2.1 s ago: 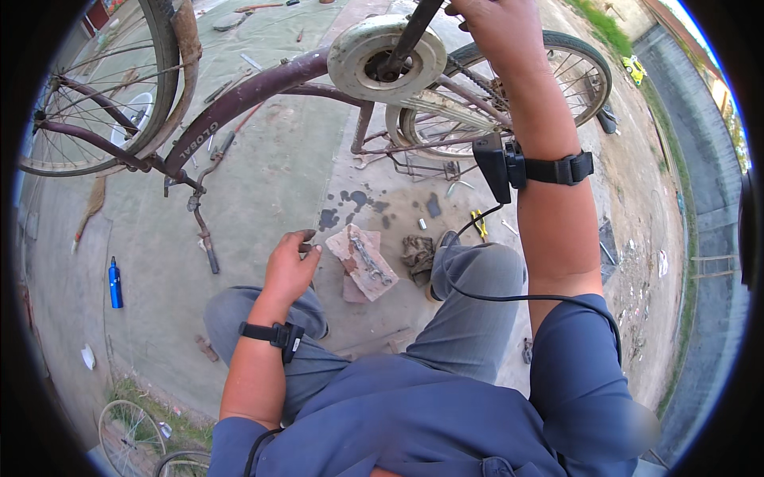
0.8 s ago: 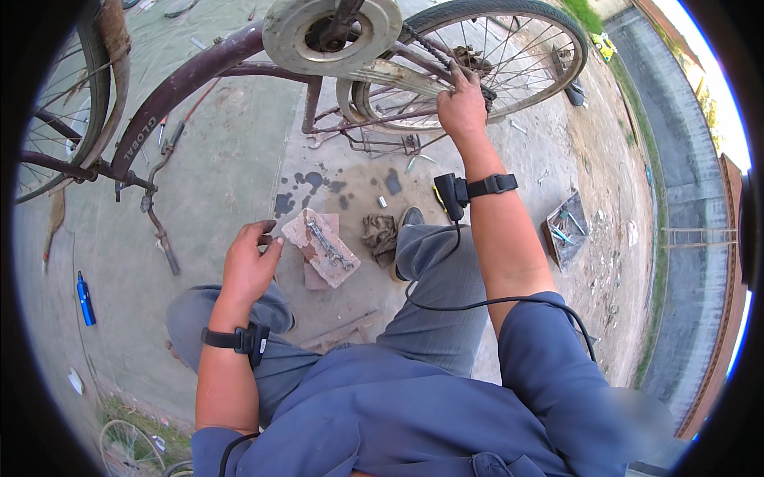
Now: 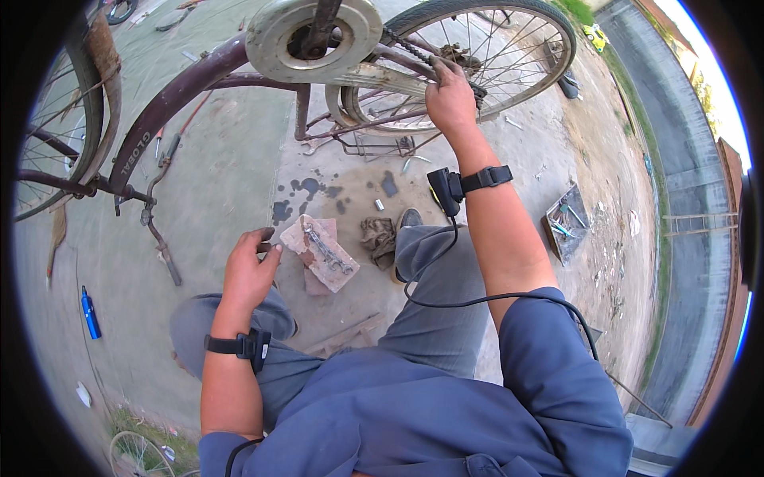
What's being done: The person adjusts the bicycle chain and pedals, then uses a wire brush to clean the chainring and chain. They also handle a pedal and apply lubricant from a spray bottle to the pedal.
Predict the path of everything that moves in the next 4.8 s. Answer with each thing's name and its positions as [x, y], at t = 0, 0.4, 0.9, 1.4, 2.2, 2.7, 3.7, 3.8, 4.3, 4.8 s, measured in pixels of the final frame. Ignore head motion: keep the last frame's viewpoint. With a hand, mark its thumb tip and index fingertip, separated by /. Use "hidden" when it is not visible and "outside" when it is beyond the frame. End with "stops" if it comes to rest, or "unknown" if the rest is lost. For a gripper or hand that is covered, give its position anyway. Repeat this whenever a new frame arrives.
black bicycle chain: [413, 49] [414, 50] [412, 48] [414, 50] [411, 50] [420, 33] [417, 35] [409, 52] [421, 59] [421, 59]
left hand: [275, 249]/[269, 231] [274, 250]/[268, 232] [274, 251]/[268, 235] [277, 250]/[271, 235] [278, 250]/[272, 234] [279, 249]/[273, 233] [283, 248]/[275, 232] [283, 248]/[275, 232] [282, 247]/[275, 231] [242, 208]/[234, 195]
right hand: [434, 85]/[434, 56] [427, 87]/[426, 58] [424, 85]/[427, 54] [429, 83]/[431, 56] [428, 64]/[428, 49] [443, 50]/[443, 44] [439, 54]/[440, 48] [427, 62]/[428, 55] [468, 67]/[472, 59] [368, 204]/[369, 189]

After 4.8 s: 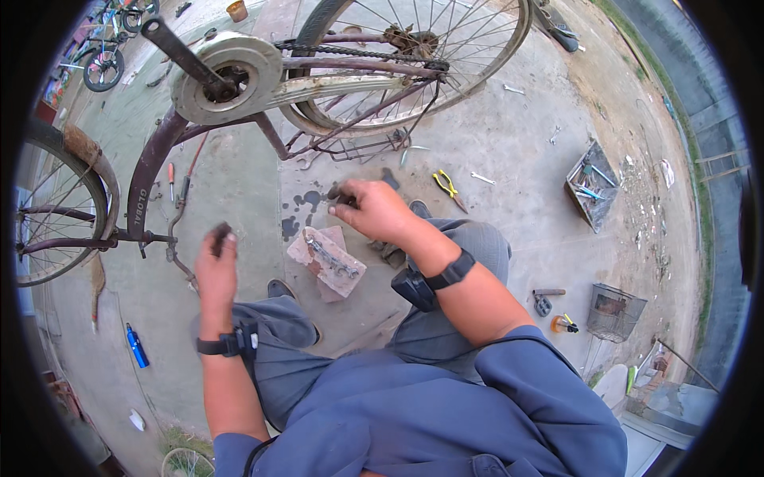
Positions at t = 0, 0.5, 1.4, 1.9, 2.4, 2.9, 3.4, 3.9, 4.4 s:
dark metal crank arm: [186, 58] [186, 58] [182, 63] [189, 66] [200, 57] [215, 53] [239, 41] [267, 40] [253, 83]
left hand: [228, 234]/[223, 224] [95, 61]/[101, 55] [135, 32]/[134, 33] [153, 25]/[147, 24] [176, 14]/[161, 7] [198, 2]/outside outside [296, 4]/outside [333, 71]/[340, 47]
right hand: [332, 209]/[334, 194] [330, 224]/[328, 205] [324, 224]/[323, 204] [323, 225]/[322, 206] unknown

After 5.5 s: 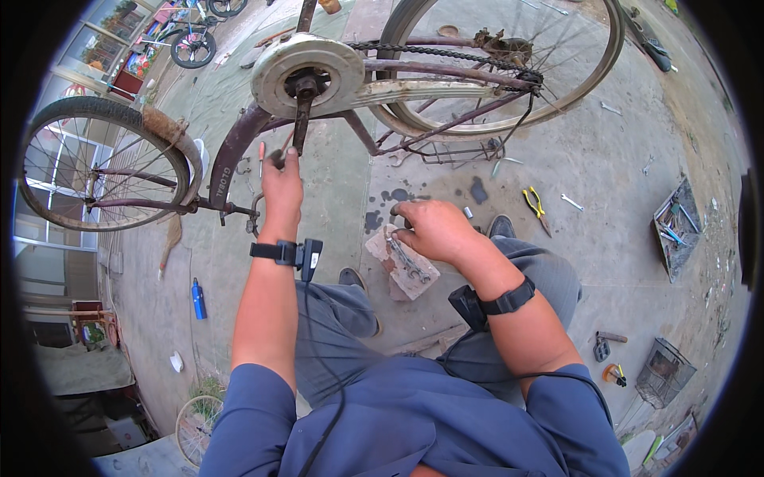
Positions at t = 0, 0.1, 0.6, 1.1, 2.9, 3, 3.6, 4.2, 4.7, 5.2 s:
dark metal crank arm: [302, 119] [301, 121] [280, 121] [257, 79] [373, 81] [370, 81] [296, 113] [256, 107] [369, 83] [269, 112]
bicycle rear wheel: [501, 52] [503, 52] [503, 50] [517, 54] [509, 53] [509, 52] [501, 50] [505, 52] [508, 53] [498, 49]
left hand: [287, 150]/[282, 150] [283, 146]/[294, 147] [253, 152]/[258, 145] [202, 63]/[202, 59] [380, 85]/[385, 42] [378, 86]/[384, 44] [311, 159]/[312, 135] [217, 119]/[232, 110] [384, 86]/[377, 50] [280, 151]/[261, 137]

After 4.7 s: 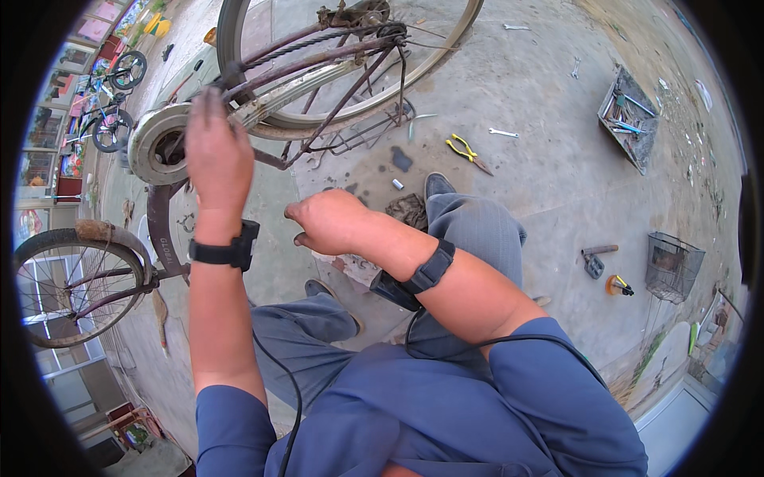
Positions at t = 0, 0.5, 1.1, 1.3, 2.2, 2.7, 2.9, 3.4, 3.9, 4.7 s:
dark metal crank arm: [191, 137] [168, 180] [144, 140] [191, 126] [139, 126] stops
left hand: [235, 116]/[214, 88] [194, 206]/[177, 200] [123, 117]/[114, 110] [231, 89]/[211, 66] [171, 204]/[161, 194] [204, 210]/[194, 201] [207, 211]/[197, 203] [214, 222]/[206, 214] [244, 247]/[237, 241] [324, 270]/[317, 263]

